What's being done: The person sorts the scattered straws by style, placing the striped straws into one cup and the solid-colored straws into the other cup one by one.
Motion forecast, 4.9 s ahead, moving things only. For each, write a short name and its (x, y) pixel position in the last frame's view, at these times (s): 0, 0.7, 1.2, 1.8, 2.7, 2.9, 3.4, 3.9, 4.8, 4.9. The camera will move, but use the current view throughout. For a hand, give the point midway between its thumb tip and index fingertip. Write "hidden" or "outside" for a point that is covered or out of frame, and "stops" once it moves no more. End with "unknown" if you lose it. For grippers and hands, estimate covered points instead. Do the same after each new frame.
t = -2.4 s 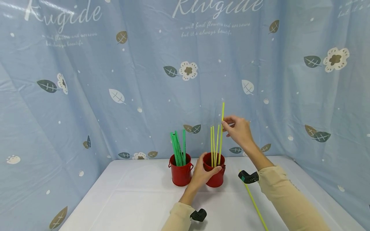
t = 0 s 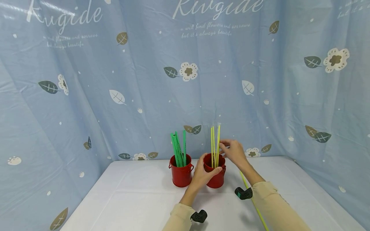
right hand: (218, 144) (225, 147) (234, 161) (239, 172) (243, 180) (244, 182) (244, 186) stops

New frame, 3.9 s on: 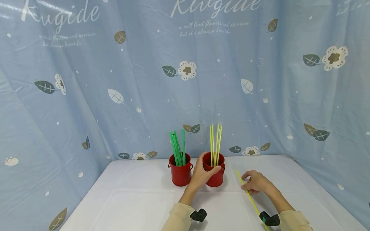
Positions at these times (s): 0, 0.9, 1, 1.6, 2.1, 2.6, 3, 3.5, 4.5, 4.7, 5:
yellow straw: (253, 201) (252, 201) (252, 201) (249, 197) (245, 191) (242, 182) (236, 164) (228, 139) (218, 140) (217, 143) (217, 147)
right hand: (243, 186) (243, 186) (243, 186) (241, 180) (240, 174) (238, 166) (233, 149) (226, 128) (218, 131) (217, 137) (216, 143)

